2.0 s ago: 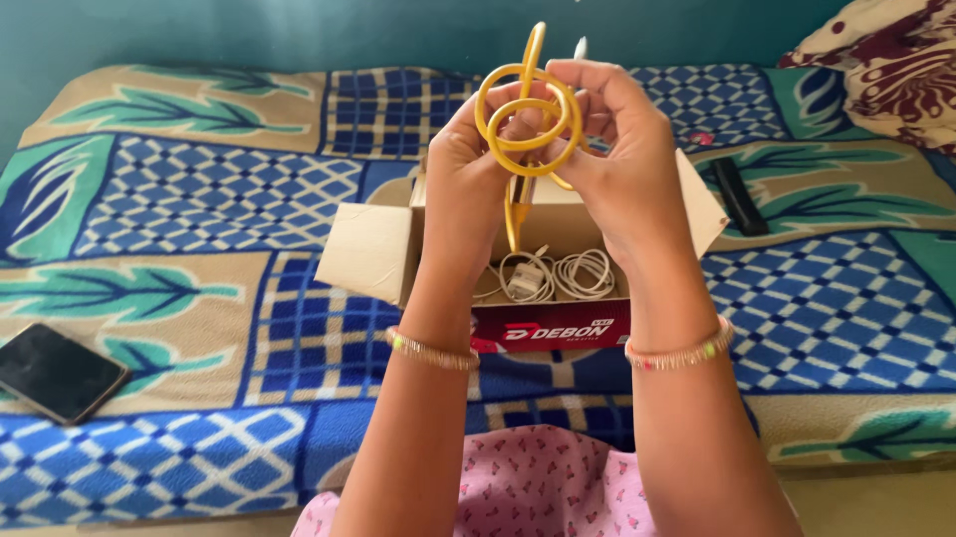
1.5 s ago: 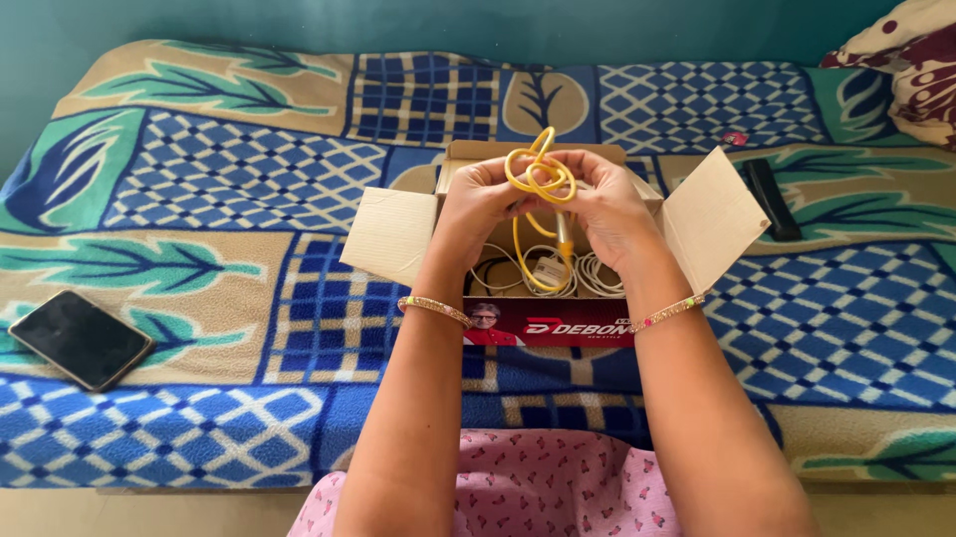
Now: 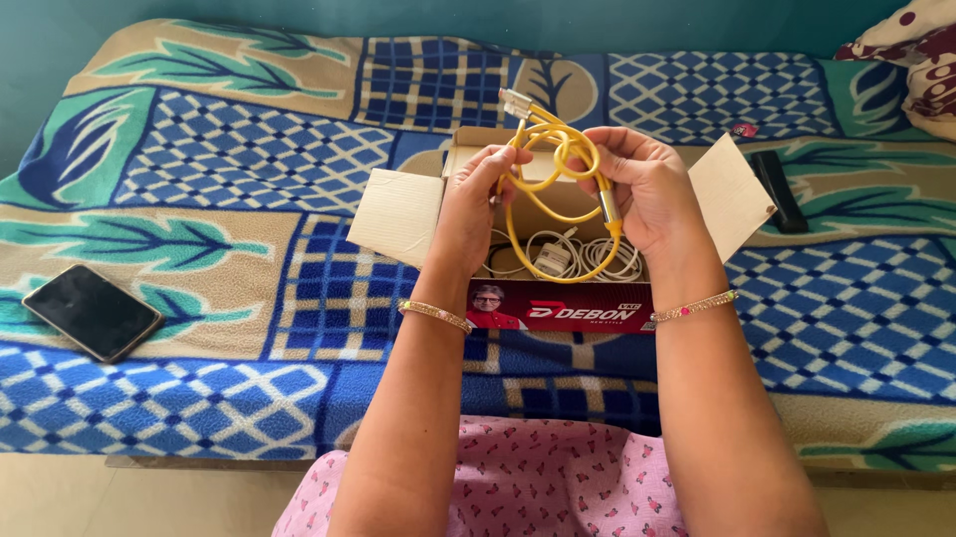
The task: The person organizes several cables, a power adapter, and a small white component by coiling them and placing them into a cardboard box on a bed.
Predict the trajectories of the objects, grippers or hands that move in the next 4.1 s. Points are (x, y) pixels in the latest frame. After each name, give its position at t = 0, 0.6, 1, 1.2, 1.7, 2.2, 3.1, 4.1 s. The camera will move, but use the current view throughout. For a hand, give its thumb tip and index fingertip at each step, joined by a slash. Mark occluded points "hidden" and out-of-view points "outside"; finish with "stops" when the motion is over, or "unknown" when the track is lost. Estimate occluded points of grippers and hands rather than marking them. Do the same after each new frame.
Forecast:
yellow multi-head charging cable: (556, 167) (538, 152) (547, 162) (540, 148) (512, 175) (532, 163) (546, 208) (548, 221)
left hand: (506, 152)/(526, 160) (453, 139)/(476, 130) (453, 129)/(478, 121) (432, 123)/(457, 111) (378, 140)/(398, 131) (401, 146)/(421, 146) (460, 141)/(482, 148) (503, 164)/(518, 178)
right hand: (596, 146)/(588, 138) (607, 136)/(606, 116) (601, 150)/(600, 141) (581, 209)/(586, 142) (671, 159)/(660, 111) unknown

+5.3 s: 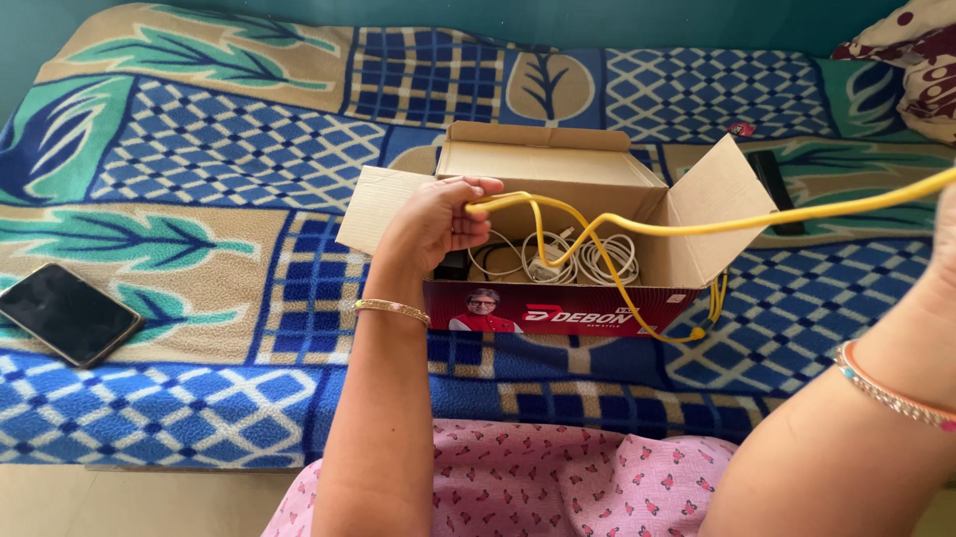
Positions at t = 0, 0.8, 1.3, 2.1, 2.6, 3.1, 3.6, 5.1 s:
yellow multi-head charging cable: (575, 231) (547, 280) (574, 293) (543, 305) (573, 184) (559, 230) (537, 185) (583, 140)
left hand: (474, 189)/(496, 188) (498, 184)/(496, 215) (546, 243)/(534, 254) (409, 104)/(427, 110) (249, 118)/(265, 114) (488, 126)/(511, 140) (484, 159)/(500, 171) (538, 122)/(549, 132)

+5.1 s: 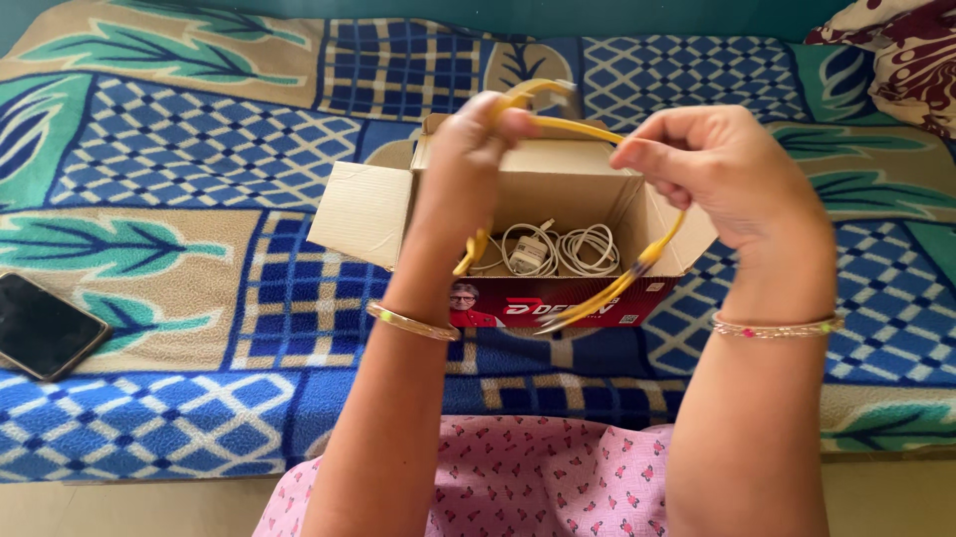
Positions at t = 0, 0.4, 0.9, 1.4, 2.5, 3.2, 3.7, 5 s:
yellow multi-head charging cable: (565, 131) (505, 126) (450, 184) (575, 295) (586, 300) (576, 282) (558, 278) (564, 225)
left hand: (519, 114)/(530, 124) (380, 89)/(401, 110) (411, 169)/(420, 199) (557, 246)/(552, 295) (546, 185)/(549, 230) (481, 135)/(502, 144) (455, 96)/(476, 134) (515, 130)/(532, 175)
right hand: (627, 146)/(623, 162) (680, 190)/(661, 179) (769, 153)/(752, 145) (895, 92)/(856, 101) (577, 208)/(575, 181) (590, 120)/(598, 121) (547, 134)/(550, 137) (577, 130)/(581, 148)

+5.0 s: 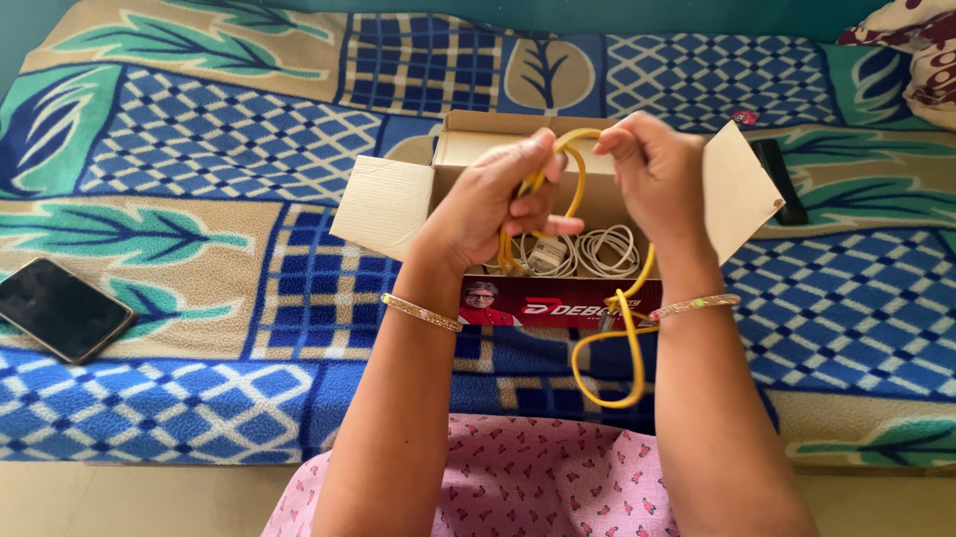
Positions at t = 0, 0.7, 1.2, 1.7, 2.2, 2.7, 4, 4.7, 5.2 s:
yellow multi-head charging cable: (583, 224) (603, 238) (595, 174) (542, 151) (579, 148) (542, 198) (489, 218) (521, 196) (490, 195)
left hand: (537, 127)/(552, 173) (570, 142)/(561, 154) (566, 143)/(572, 169) (470, 112)/(479, 145) (507, 149)/(504, 179) (548, 174)/(529, 173) (491, 132)/(494, 162) (508, 147)/(509, 174) (455, 116)/(476, 135)
right hand: (600, 129)/(602, 147) (565, 209)/(564, 196) (612, 154)/(632, 153) (656, 149)/(657, 147) (735, 81)/(723, 92) (594, 112)/(592, 105) (550, 198)/(549, 186) (651, 113)/(639, 118) (546, 216)/(528, 209)

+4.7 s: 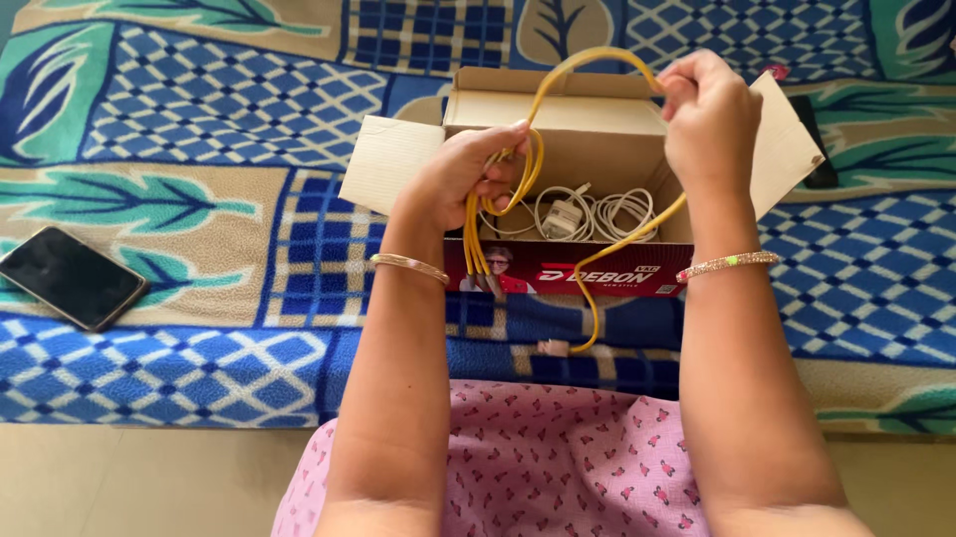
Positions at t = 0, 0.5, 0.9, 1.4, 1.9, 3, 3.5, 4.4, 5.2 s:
yellow multi-head charging cable: (530, 167) (497, 167) (497, 174) (544, 182) (515, 159) (544, 173) (537, 137) (505, 133) (539, 166)
left hand: (517, 115)/(518, 143) (460, 81)/(482, 101) (490, 89)/(503, 98) (559, 141)/(566, 184) (495, 103)/(513, 118) (580, 151)/(576, 177) (494, 84)/(516, 113) (474, 113)/(476, 125) (489, 179)/(477, 184)
right hand: (671, 74)/(658, 81) (556, 189)/(538, 182) (533, 203)/(537, 197) (609, 114)/(611, 108) (580, 148)/(547, 120) (596, 122)/(605, 108) (595, 95)/(583, 93) (513, 137)/(499, 148) (556, 160)/(579, 141)

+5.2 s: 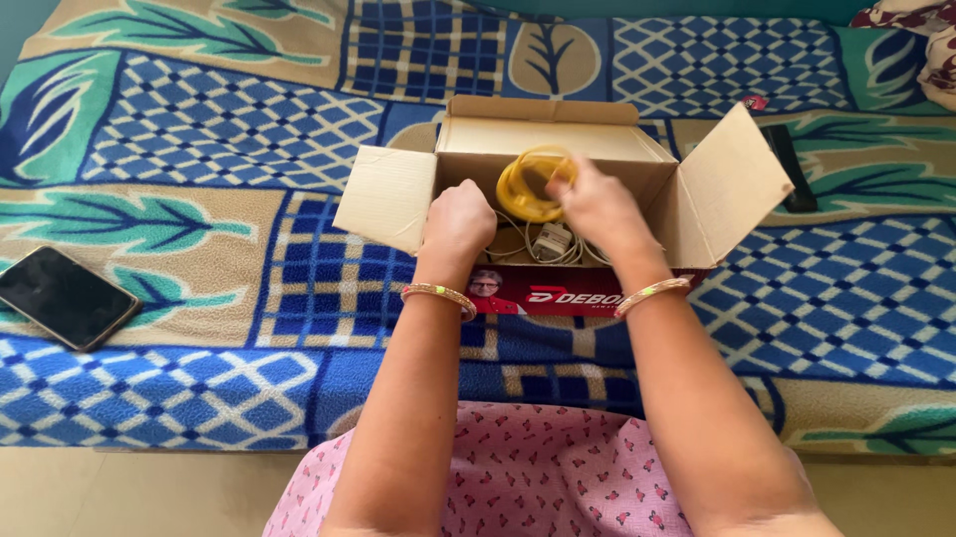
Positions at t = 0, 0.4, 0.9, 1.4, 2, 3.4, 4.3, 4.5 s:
yellow multi-head charging cable: (535, 185) (507, 241) (505, 258) (506, 247) (523, 259) stops
left hand: (486, 197)/(475, 202) (476, 245)/(475, 238) (470, 246)/(472, 243) (472, 229)/(470, 230) (522, 244)/(523, 231) (503, 231)/(464, 213) (482, 251)/(477, 250) (483, 252)/(476, 248)
right hand: (551, 179)/(573, 162) (510, 251)/(522, 245) (525, 280)/(541, 268) (553, 209)/(565, 214) (569, 241)/(557, 212) (622, 232)/(601, 220) (588, 190)/(563, 184) (561, 204)/(543, 199)

